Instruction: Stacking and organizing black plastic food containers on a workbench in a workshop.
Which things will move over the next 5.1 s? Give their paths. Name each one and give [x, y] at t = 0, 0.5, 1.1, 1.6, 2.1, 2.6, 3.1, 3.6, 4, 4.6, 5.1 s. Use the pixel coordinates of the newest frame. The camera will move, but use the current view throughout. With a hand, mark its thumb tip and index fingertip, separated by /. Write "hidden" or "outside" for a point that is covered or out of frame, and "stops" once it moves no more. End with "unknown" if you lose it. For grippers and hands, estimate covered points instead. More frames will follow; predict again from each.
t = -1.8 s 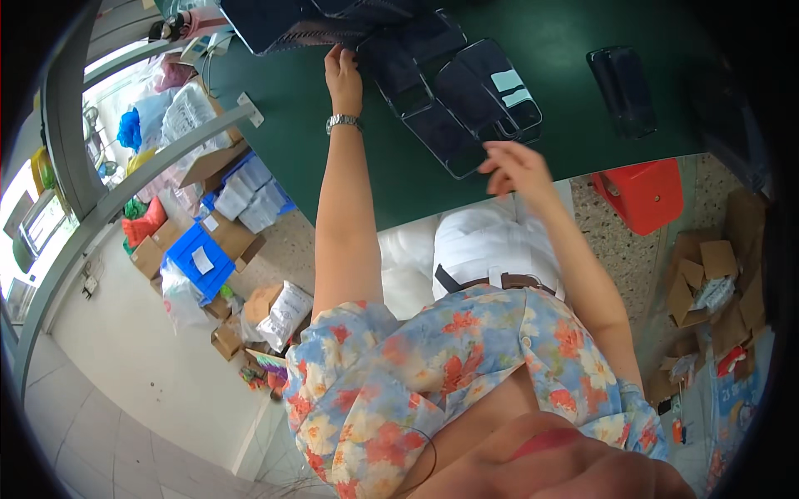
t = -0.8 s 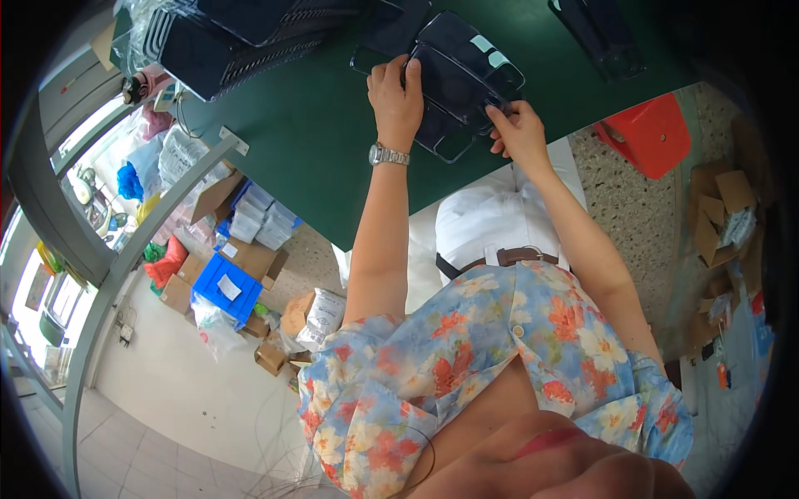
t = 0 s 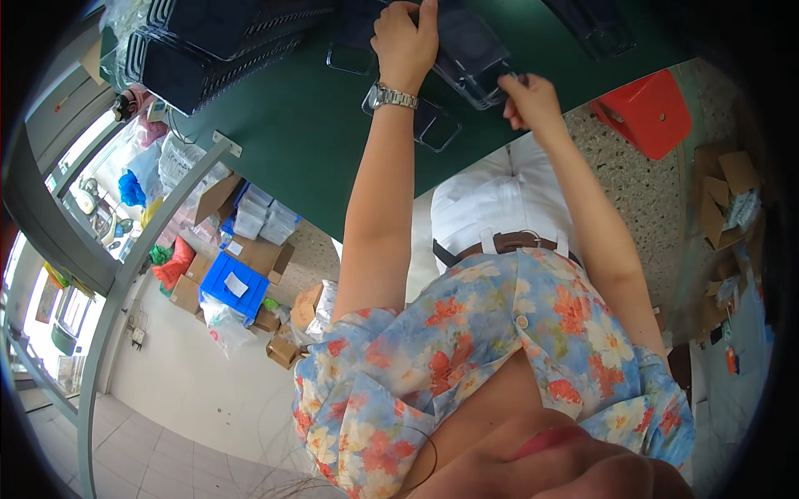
stack of dark phone cases: [467, 56] [464, 85] [438, 112] [481, 72] [480, 83] [483, 76] [483, 89] [467, 87] [463, 99] [458, 103] [459, 90]
dark phone case: [353, 40] [353, 40] [353, 40] [353, 40] [376, 45] hidden hidden hidden hidden hidden hidden
left hand: [436, 2]/[423, 13] [437, 40]/[407, 39] [391, 76]/[372, 74] [395, 76]/[409, 61] [337, 56]/[330, 56] [473, 56]/[468, 32] [391, 67]/[435, 43] [404, 86]/[379, 58] [438, 163]/[374, 80] [437, 175]/[352, 83] [434, 136]/[354, 57]
right hand: [502, 78]/[508, 95] [494, 106]/[494, 118] [459, 128]/[463, 130] [532, 73]/[530, 47] [514, 67]/[506, 48] [497, 63]/[474, 43] [521, 60]/[509, 35] [517, 106]/[521, 44] [497, 117]/[509, 39] [508, 155]/[515, 41] [505, 129]/[510, 12]

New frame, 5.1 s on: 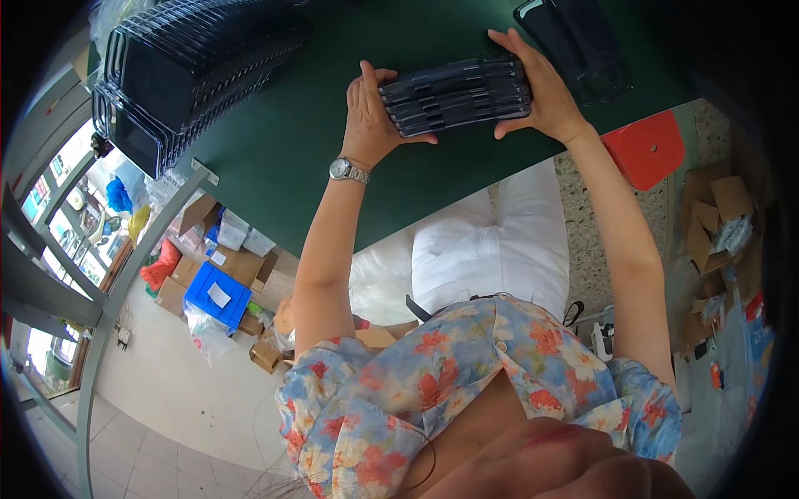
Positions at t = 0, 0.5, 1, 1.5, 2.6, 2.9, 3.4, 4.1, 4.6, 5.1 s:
stack of dark phone cases: [454, 96] [449, 89] [435, 90] [474, 104] [499, 37] [497, 43] [489, 57] [474, 92] [487, 65] outside
left hand: [428, 138]/[359, 61] [396, 128]/[370, 71] [382, 124]/[364, 72] [404, 111]/[405, 57] outside [427, 4]/outside [402, 48]/[417, 16] [427, 135]/[395, 51] [468, 122]/[434, 54] outside
right hand: [495, 134]/[506, 27] [487, 123]/[501, 23] [481, 112]/[487, 24] [532, 132]/[539, 96] [575, 69]/[542, 73] [561, 68]/[540, 71] [528, 116]/[571, 48] [513, 135]/[533, 43] [569, 90]/[537, 11] unknown

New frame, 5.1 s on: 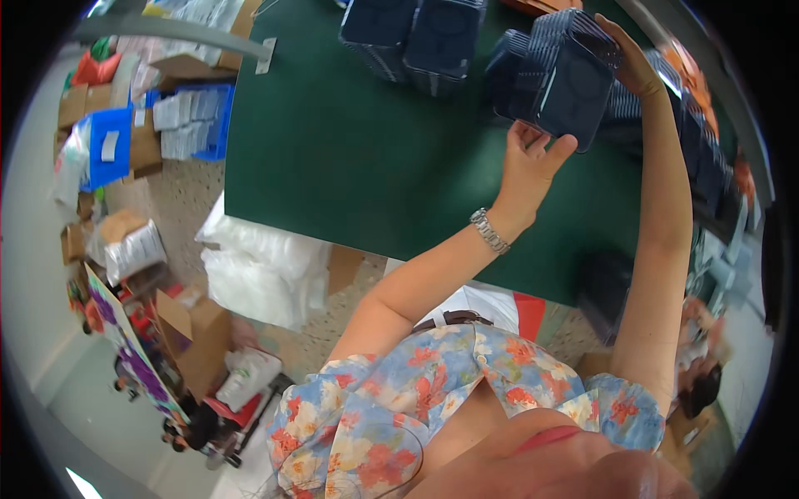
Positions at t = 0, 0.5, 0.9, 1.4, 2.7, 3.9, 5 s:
stack of dark phone cases: [572, 81] [552, 71] [559, 73] [567, 73] [569, 70] [376, 26] [376, 26]
tall stack of dark phone cases: [605, 293] [605, 293] [605, 293] [605, 293] [605, 293] [605, 293] [512, 182]
tall stack of dark phone cases: [654, 279] [654, 279] [654, 279] [654, 279] [654, 279] [654, 279] [562, 226]
left hand: [576, 148]/[538, 116] [555, 137]/[539, 123] [549, 144]/[518, 135] [573, 145]/[532, 125] [392, 109]/[392, 105] [582, 175]/[577, 188] [465, 179]/[472, 169]
right hand: [609, 31]/[588, 23] [583, 15]/[561, 12] [590, 16]/[572, 14] [591, 9]/[575, 16] [556, 80]/[540, 72] [529, 291]/[522, 279] [528, 222]/[527, 214]

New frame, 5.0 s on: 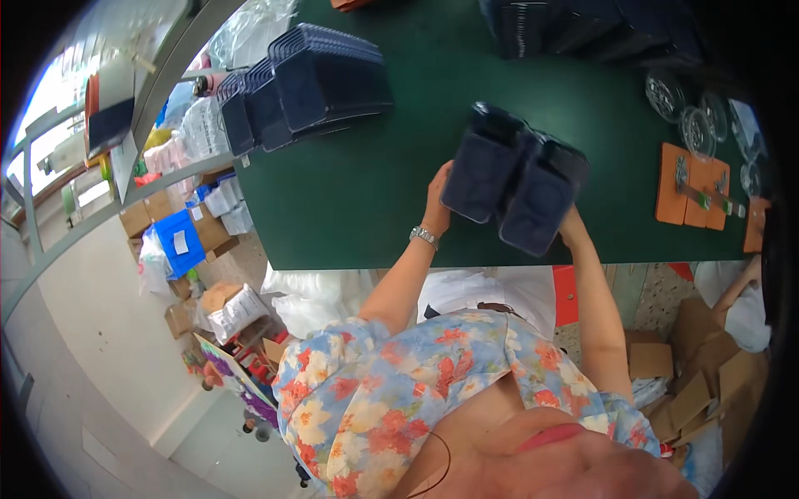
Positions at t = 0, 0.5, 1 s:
tall stack of dark phone cases: [482, 166] [461, 58] [427, 66]
tall stack of dark phone cases: [543, 196] [529, 51] [482, 57]
left hand: [451, 177]/[457, 163] [450, 105]/[457, 97] [443, 142]/[443, 129]
right hand: [539, 194]/[539, 185] [540, 76]/[533, 84] [521, 87]/[513, 96]

